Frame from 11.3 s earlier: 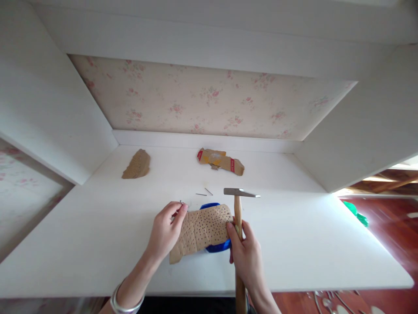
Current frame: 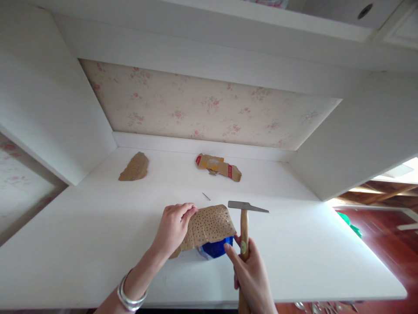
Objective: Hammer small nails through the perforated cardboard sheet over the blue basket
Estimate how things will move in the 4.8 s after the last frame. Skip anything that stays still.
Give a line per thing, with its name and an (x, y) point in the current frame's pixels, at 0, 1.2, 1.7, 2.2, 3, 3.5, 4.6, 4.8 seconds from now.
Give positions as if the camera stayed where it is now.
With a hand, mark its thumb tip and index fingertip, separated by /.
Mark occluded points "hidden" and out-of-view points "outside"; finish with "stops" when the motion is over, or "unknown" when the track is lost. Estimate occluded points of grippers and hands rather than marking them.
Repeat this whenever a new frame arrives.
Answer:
hammer with wooden handle: (244, 235) (235, 214) (226, 232) (223, 234) (220, 234) (223, 236) (227, 237) (222, 237)
left hand: (196, 209)/(198, 212) (200, 214)/(205, 214) (197, 214)/(202, 215) (196, 215)/(202, 218) (197, 215)/(201, 222) (198, 217)/(202, 223) (202, 227)/(199, 213) (202, 227)/(199, 214)
right hand: (227, 241)/(233, 239) (227, 222)/(228, 234) (219, 245)/(225, 258) (218, 248)/(223, 261) (217, 248)/(218, 256) (217, 249)/(219, 257) (221, 252)/(223, 259) (220, 253)/(221, 260)

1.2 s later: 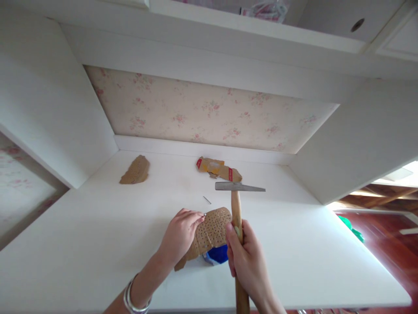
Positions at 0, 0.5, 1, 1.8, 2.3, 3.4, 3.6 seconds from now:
hammer with wooden handle: (237, 219) (228, 236) (225, 239) (221, 239) (225, 241) (228, 241) (224, 242)
left hand: (202, 218)/(206, 219) (198, 218)/(204, 220) (198, 219)/(203, 223) (198, 220)/(203, 226) (199, 221)/(203, 227) (204, 232)/(201, 217) (204, 231)/(201, 218)
right hand: (228, 226)/(230, 239) (221, 250)/(227, 263) (220, 253)/(225, 266) (218, 254)/(220, 261) (219, 255)/(221, 262) (223, 257)/(225, 264) (222, 259)/(223, 265)

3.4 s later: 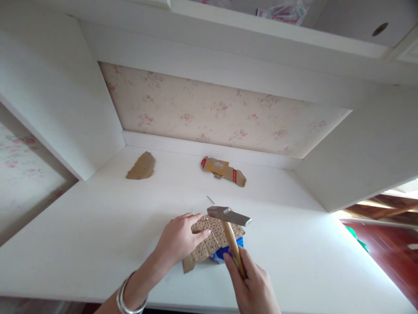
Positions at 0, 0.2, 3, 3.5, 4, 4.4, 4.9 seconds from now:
hammer with wooden handle: (232, 242) (227, 242) (288, 281) (258, 264) (267, 242) (247, 251) (256, 222)
perforated cardboard sheet: (212, 236) (212, 236) (211, 225) stops
blue basket: (225, 249) (225, 249) (225, 249) (225, 249) (225, 249) (213, 238) (213, 237)
small nail: (210, 199) (210, 199) (175, 259) hidden hidden hidden (205, 263)
left hand: (207, 230)/(205, 216) (207, 230)/(204, 217) (174, 253)/(168, 253) unknown
right hand: (227, 257)/(228, 264) (226, 258)/(226, 264) (268, 279)/(268, 282) (244, 267)/(243, 272) (256, 240)/(252, 241) (237, 254)/(233, 257) (249, 215)/(244, 216)

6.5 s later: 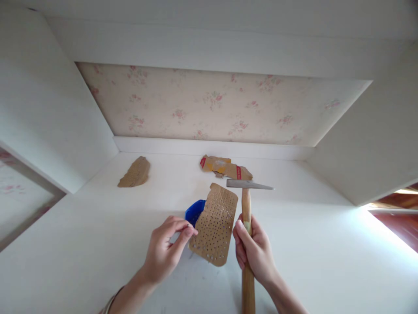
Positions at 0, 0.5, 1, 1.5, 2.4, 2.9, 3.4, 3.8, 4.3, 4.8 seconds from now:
hammer with wooden handle: (247, 217) (246, 218) (244, 217) (245, 218) (239, 222) (238, 222) (234, 223) (227, 224) (226, 223) (238, 235)
perforated cardboard sheet: (215, 225) (215, 224) (215, 225) (215, 225) (210, 221) (212, 220) (212, 213) (206, 209) stops
blue basket: (197, 218) (197, 217) (198, 217) (197, 218) (197, 215) (196, 215) (195, 213) (190, 209) stops
small nail: (195, 231) (196, 233) (195, 231) (196, 228) (191, 219) (204, 245) (205, 236) (202, 233) (207, 234) (206, 231)
left hand: (189, 228)/(194, 235) (190, 229)/(195, 235) (191, 230)/(194, 233) (193, 231)/(198, 231) (189, 219)/(192, 220) (200, 246)/(206, 251) (201, 237)/(206, 241) (200, 233)/(205, 236) (203, 235)/(208, 236) (202, 234)/(208, 236)
right hand: (237, 219)/(240, 230) (237, 218)/(239, 229) (237, 218)/(239, 229) (237, 217)/(238, 228) (224, 229)/(231, 229) (225, 228)/(230, 230) (221, 229)/(228, 233) (213, 231)/(220, 234) (213, 230)/(220, 234) (229, 249)/(230, 255)

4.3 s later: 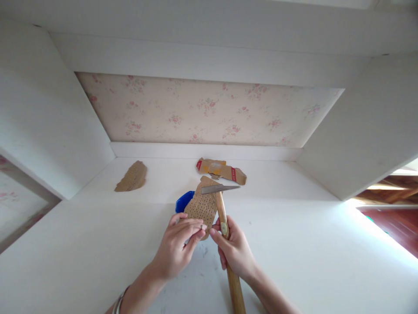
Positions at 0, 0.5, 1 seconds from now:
hammer with wooden handle: (223, 219) (233, 228) (232, 243)
right hand: (211, 226)/(217, 230) (226, 241)/(227, 248) (227, 259)/(225, 262)

